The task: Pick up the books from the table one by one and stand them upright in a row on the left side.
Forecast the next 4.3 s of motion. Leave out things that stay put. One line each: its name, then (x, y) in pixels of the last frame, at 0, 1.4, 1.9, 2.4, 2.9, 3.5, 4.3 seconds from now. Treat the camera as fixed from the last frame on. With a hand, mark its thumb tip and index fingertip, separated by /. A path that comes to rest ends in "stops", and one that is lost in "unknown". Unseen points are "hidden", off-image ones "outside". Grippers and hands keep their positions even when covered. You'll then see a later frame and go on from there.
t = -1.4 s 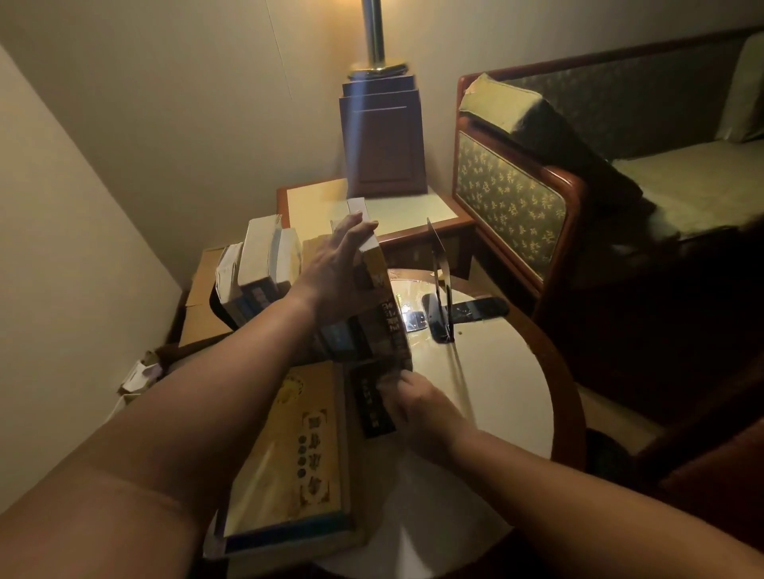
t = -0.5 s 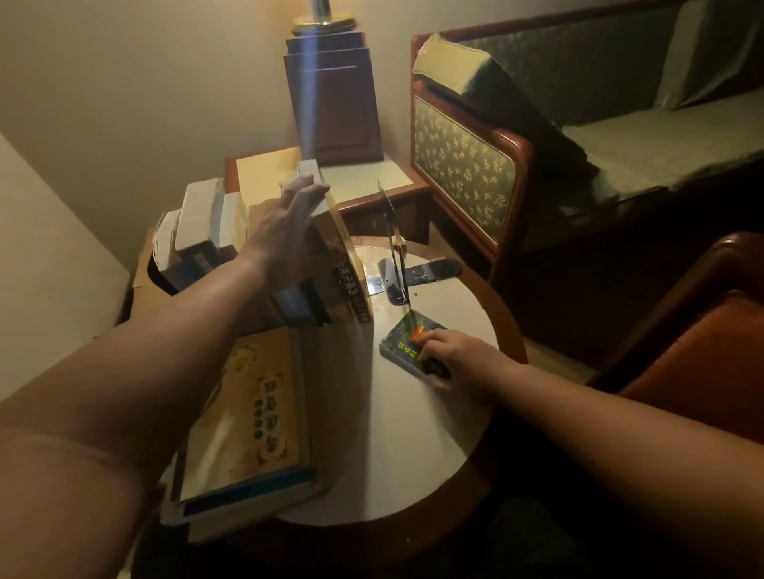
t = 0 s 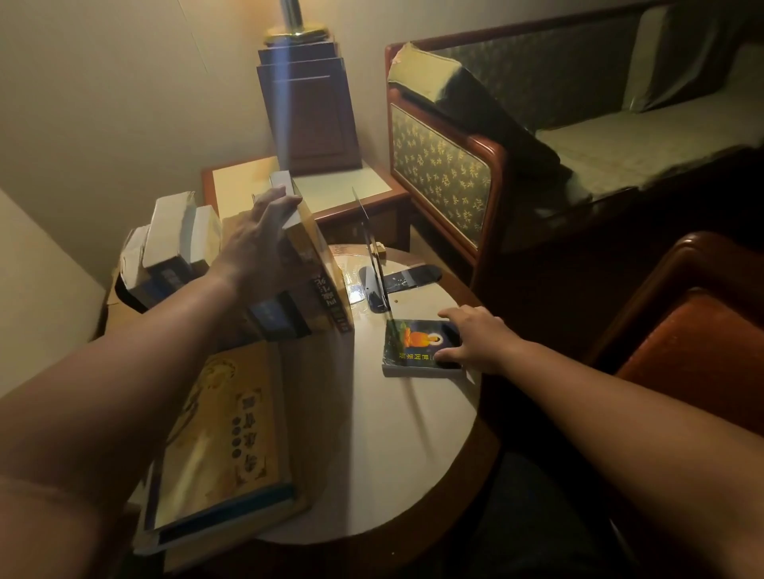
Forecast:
small dark book with orange figure: (421, 347) (417, 311) (380, 312) (347, 281) (334, 282) stops
right hand: (433, 354)/(439, 312) (433, 307)/(434, 278) (389, 325)/(388, 280) (343, 283)/(342, 244) (339, 294)/(331, 270) (348, 310)/(346, 284) (226, 405)/(239, 357)

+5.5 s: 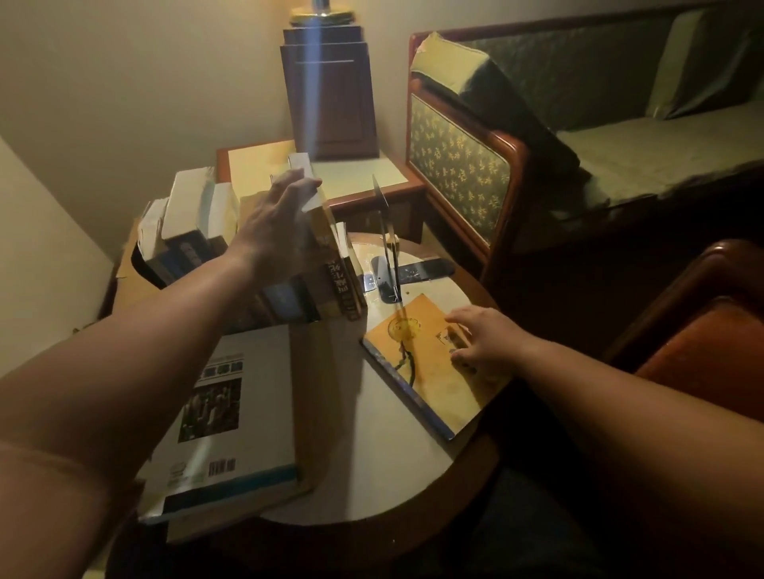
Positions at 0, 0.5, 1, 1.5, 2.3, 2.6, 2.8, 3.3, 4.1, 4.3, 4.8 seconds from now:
yellow book with dark blue spine: (432, 365) (431, 361) (430, 332) (459, 256) (446, 284) (412, 310) (392, 286) (362, 247) (347, 245) stops
left hand: (315, 248)/(316, 179) (315, 248)/(314, 179) (323, 252)/(314, 178) (333, 251)/(315, 178) (331, 254)/(315, 177) (330, 253)/(315, 177) (328, 251)/(312, 175) (331, 251)/(312, 176) (333, 244)/(319, 179) (353, 217)/(339, 172) (347, 217)/(341, 198)
right hand: (449, 355)/(444, 313) (364, 371)/(371, 320) (403, 330)/(397, 298) (479, 210)/(484, 186) (450, 253)/(429, 202) (415, 265)/(396, 217) (393, 254)/(379, 202) (367, 214)/(362, 173) (373, 242)/(358, 251) (358, 235)/(346, 247) (353, 237)/(344, 239)

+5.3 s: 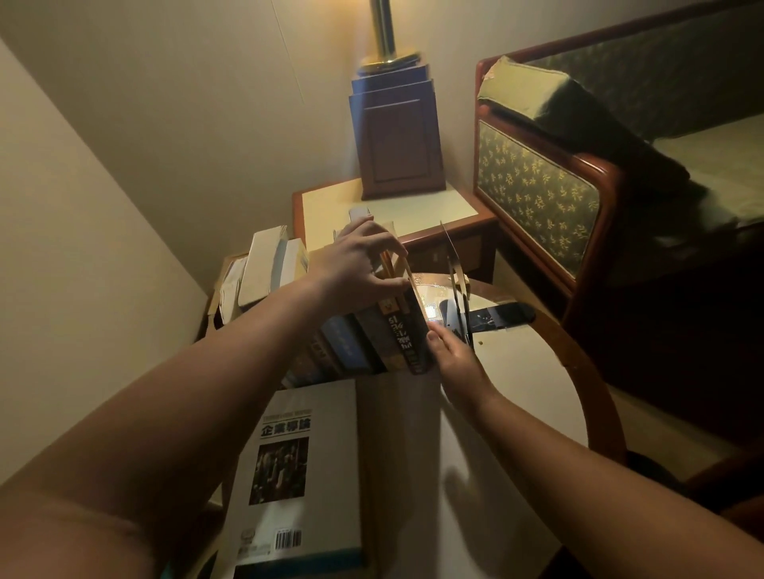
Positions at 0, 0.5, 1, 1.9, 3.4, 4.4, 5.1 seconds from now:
white book with photo and teal stripe: (295, 475) (298, 476) (313, 472) (407, 469) (521, 404) (510, 375) (442, 260)
right hand: (426, 330)/(421, 321) (330, 431)/(336, 392) (321, 474)/(340, 404) (437, 420)/(444, 364) (556, 396)/(531, 324) (523, 311)/(479, 223) (409, 204)/(400, 137)

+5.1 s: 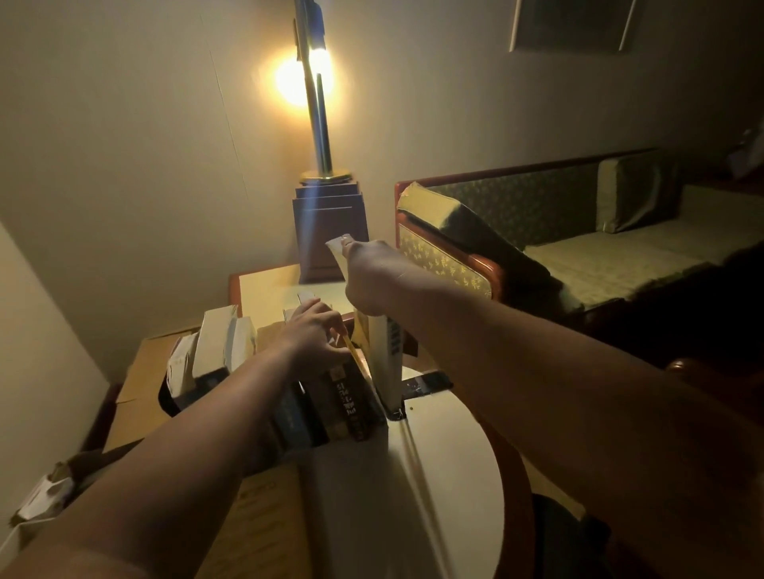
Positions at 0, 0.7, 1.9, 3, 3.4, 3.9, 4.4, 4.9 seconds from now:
white book with photo and teal stripe: (380, 332) (376, 363) (370, 353) (367, 366) stops
yellow book with barcode: (260, 531) (260, 531) (260, 531) (260, 531) (254, 574) (286, 570) (425, 514) (463, 499)
left hand: (355, 349)/(346, 327) (357, 346)/(347, 330) (363, 345)/(356, 309) stops
right hand: (354, 290)/(346, 242) (353, 320)/(353, 302) (352, 402)/(365, 372) (367, 434)/(380, 395) (298, 521)/(286, 483) (301, 576)/(293, 508) (433, 515)/(412, 463) (458, 484)/(448, 459)

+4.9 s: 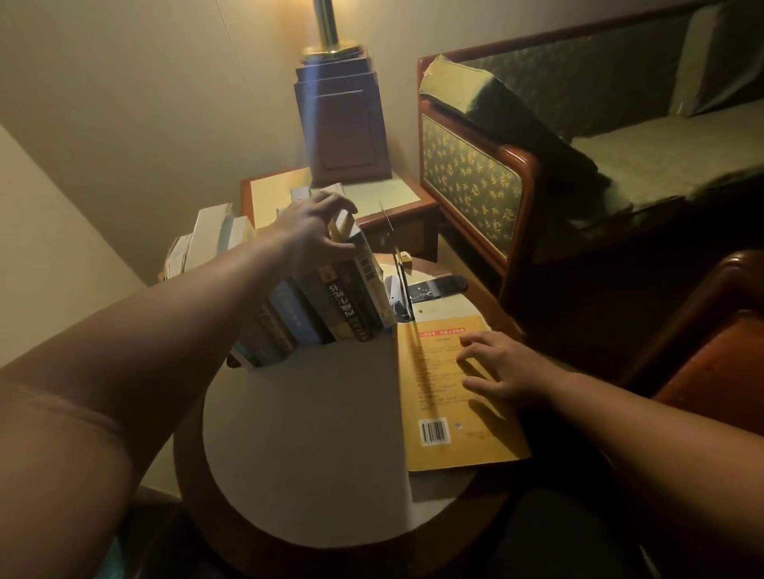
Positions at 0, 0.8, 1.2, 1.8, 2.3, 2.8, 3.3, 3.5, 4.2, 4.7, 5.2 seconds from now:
yellow book with barcode: (458, 393) (454, 395) (472, 359) (470, 291) (416, 202) (358, 139) (342, 158) (352, 185) (373, 255) (379, 244) (382, 246)
left hand: (360, 246)/(356, 210) (361, 246)/(356, 208) (360, 247)/(357, 208) (361, 248)/(359, 207) (362, 248)/(357, 204) (362, 243)/(353, 201) (359, 242)/(351, 203) (359, 242)/(350, 198) (359, 242)/(347, 210) (341, 278)/(340, 239) (332, 353)/(350, 308)
right hand: (459, 380)/(453, 358) (463, 362)/(469, 324) (484, 296)/(486, 264) (488, 272)/(459, 208) (425, 163)/(422, 92) (356, 89)/(364, 84) (316, 99)/(309, 59) (344, 145)/(326, 81) (353, 212)/(356, 199) (369, 289)/(395, 258) (345, 331)/(390, 296)

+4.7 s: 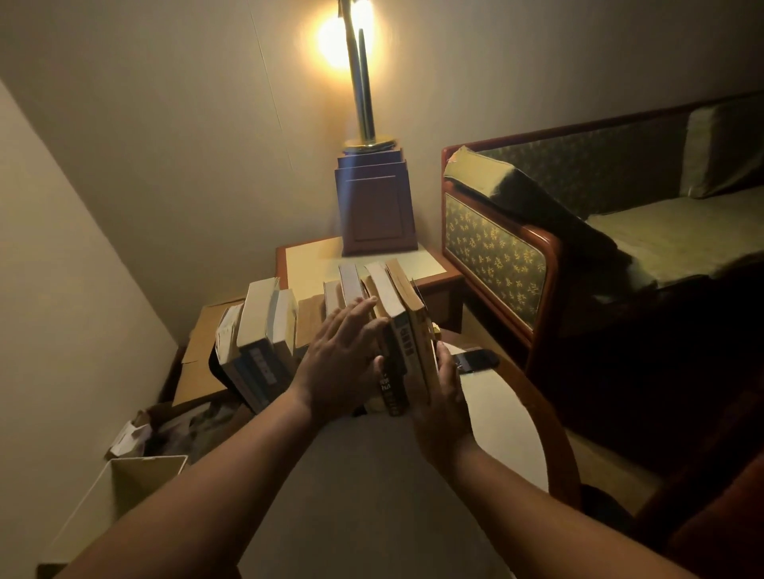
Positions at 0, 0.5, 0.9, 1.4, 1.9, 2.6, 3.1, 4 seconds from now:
yellow book with barcode: (420, 325) (419, 323) (411, 310) stops
left hand: (383, 356)/(383, 319) (364, 428)/(385, 383) (373, 420)/(384, 376) (367, 419)/(384, 370) (322, 433)/(353, 387) (324, 420)/(350, 383) (354, 410)/(383, 371) (362, 426)/(382, 379)
right hand: (409, 368)/(433, 337) (380, 406)/(424, 371) (383, 400)/(421, 374) (388, 391)/(423, 366) (378, 406)/(409, 373) (373, 405)/(405, 371) (381, 402)/(412, 366) (397, 420)/(418, 383)

